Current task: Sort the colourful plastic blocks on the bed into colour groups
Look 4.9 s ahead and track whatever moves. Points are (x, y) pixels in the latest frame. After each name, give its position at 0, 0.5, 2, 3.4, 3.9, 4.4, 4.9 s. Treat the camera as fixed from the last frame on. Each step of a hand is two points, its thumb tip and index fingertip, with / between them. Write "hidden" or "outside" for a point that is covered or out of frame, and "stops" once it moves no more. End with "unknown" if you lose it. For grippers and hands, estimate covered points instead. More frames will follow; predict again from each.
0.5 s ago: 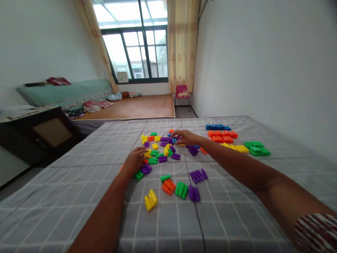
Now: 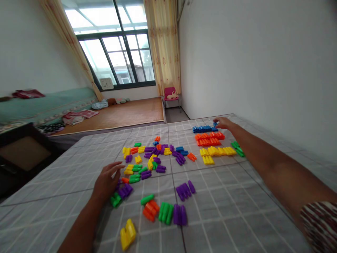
blue block: (180, 149) (180, 149) (201, 125) hidden hidden hidden hidden
blue block: (216, 124) (209, 128) hidden hidden hidden hidden hidden
blue block: (156, 143) (156, 143) (156, 143) (155, 145) (183, 135) (206, 126) hidden
left hand: (121, 170)/(125, 167) (122, 171)/(126, 168) (126, 173)/(130, 171) (129, 175)/(134, 172) stops

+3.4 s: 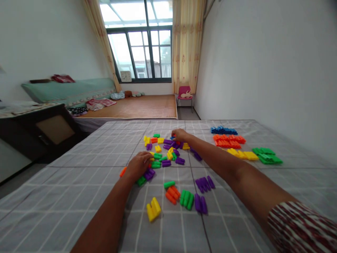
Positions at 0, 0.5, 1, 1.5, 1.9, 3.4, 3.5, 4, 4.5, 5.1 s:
blue block: (200, 150) (200, 150) (200, 150) (201, 150) (206, 137) hidden hidden hidden hidden hidden
blue block: (173, 138) (200, 132) (225, 127) hidden hidden hidden hidden hidden hidden hidden
wide purple block: (203, 184) (203, 184) (203, 184) (203, 184) (203, 184) (203, 184) (203, 184) (203, 184) (200, 187) (201, 169)
orange two-peg block: (123, 172) (123, 172) (123, 172) (123, 172) (123, 172) (123, 172) (123, 172) (130, 173) (136, 174) hidden
left hand: (151, 159)/(155, 158) (151, 159)/(153, 157) (151, 159)/(153, 157) (151, 160)/(153, 158) (151, 160)/(153, 158) (149, 157)/(150, 153) (152, 159)/(153, 153) (147, 154)/(154, 149) (136, 182)/(140, 168) (165, 157)/(169, 153)
right hand: (174, 139)/(173, 136) (224, 122)/(223, 120) (225, 128)/(224, 127) (203, 151)/(197, 148) (206, 139)/(205, 138) (213, 135)/(214, 135) (207, 144)/(207, 143) (190, 154)/(184, 151) (202, 207)/(185, 190) (198, 177)/(192, 167)

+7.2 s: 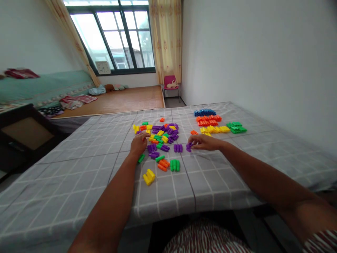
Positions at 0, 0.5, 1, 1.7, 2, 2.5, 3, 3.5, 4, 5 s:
purple three-peg block: (190, 147) (227, 141) (226, 143) (220, 144) (220, 145) (220, 147) (220, 147) (220, 147) (220, 147) hidden
purple block: hidden hidden hidden hidden hidden hidden (175, 136) (221, 135) (226, 145) hidden
left hand: (145, 139)/(150, 136) (144, 137)/(148, 135) (148, 133)/(152, 133) (148, 138)/(150, 137) (147, 139)/(151, 137) (145, 137)/(150, 135) (144, 145)/(150, 143) (179, 136)/(185, 137) (182, 140)/(187, 140) (154, 150)/(157, 148)
right hand: (194, 148)/(191, 145) (233, 139)/(227, 136) (230, 148)/(222, 140) (219, 150)/(215, 141) (220, 150)/(216, 142) (212, 140)/(209, 136) (174, 139)/(174, 136) (224, 141)/(216, 135) (231, 145)/(222, 137) (172, 133)/(168, 127)

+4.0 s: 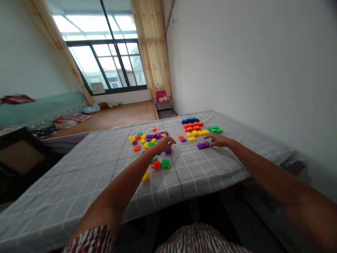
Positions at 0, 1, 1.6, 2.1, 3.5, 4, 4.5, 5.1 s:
purple block: hidden (151, 141) (151, 141) (146, 139) (214, 142) (215, 141) (215, 142) hidden
purple block: hidden (148, 155) (148, 154) (148, 153) (195, 146) (194, 146) (198, 146) hidden
left hand: (170, 144)/(175, 143) (148, 155)/(151, 153) (148, 154)/(150, 151) (148, 155)/(150, 151) (195, 145)/(194, 142) (196, 149)/(194, 144) (199, 150)/(196, 141) (152, 150)/(155, 146)
right hand: (210, 144)/(204, 138) (163, 140)/(160, 135) (165, 137)/(163, 136) (149, 141)/(147, 138) (213, 141)/(210, 140) (213, 147)/(208, 141) (212, 147)/(207, 141) (171, 139)/(167, 137)

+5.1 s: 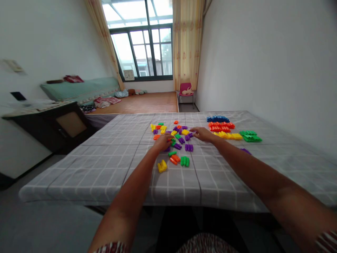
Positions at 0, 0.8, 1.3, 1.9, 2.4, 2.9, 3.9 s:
purple block: hidden (196, 141) (196, 141) (197, 141) (198, 136) (245, 143) (242, 149)
purple block: hidden (175, 129) (177, 129) (180, 133) (187, 134) (231, 144) (229, 148)
left hand: (171, 142)/(175, 139) (168, 140)/(171, 138) (177, 130)/(176, 128) (177, 137)/(182, 132) (187, 137)/(190, 130) (230, 149)/(229, 142) (225, 150)/(225, 143)
right hand: (193, 135)/(188, 132) (192, 139)/(192, 139) (194, 144)/(192, 141) (196, 145)/(192, 141) (199, 139)/(195, 133) (245, 149)/(240, 142) (237, 148)/(231, 142)

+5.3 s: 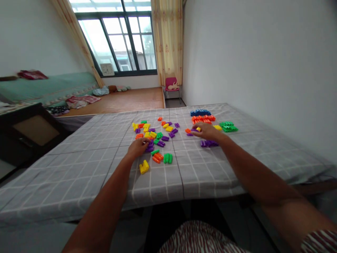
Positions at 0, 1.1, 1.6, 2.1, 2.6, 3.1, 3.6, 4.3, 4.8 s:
wide purple block: (194, 130) (202, 139) hidden hidden hidden hidden hidden hidden hidden
small purple block: hidden hidden hidden hidden (202, 145) (202, 144) (204, 131) (206, 140) (207, 140)
left hand: (148, 144)/(150, 143) (190, 149)/(192, 145) (202, 147)/(203, 141) (152, 140)/(158, 139) (146, 149)/(153, 145) (148, 148)/(153, 144) (149, 147)/(152, 144) (148, 147)/(152, 143) (144, 144)/(149, 140)
right hand: (192, 134)/(193, 131) (197, 142)/(203, 138) (213, 144)/(210, 138) (184, 145)/(180, 142) (199, 133)/(197, 133) (203, 144)/(201, 139) (205, 136)/(202, 131) (205, 145)/(202, 138) (206, 145)/(202, 138)

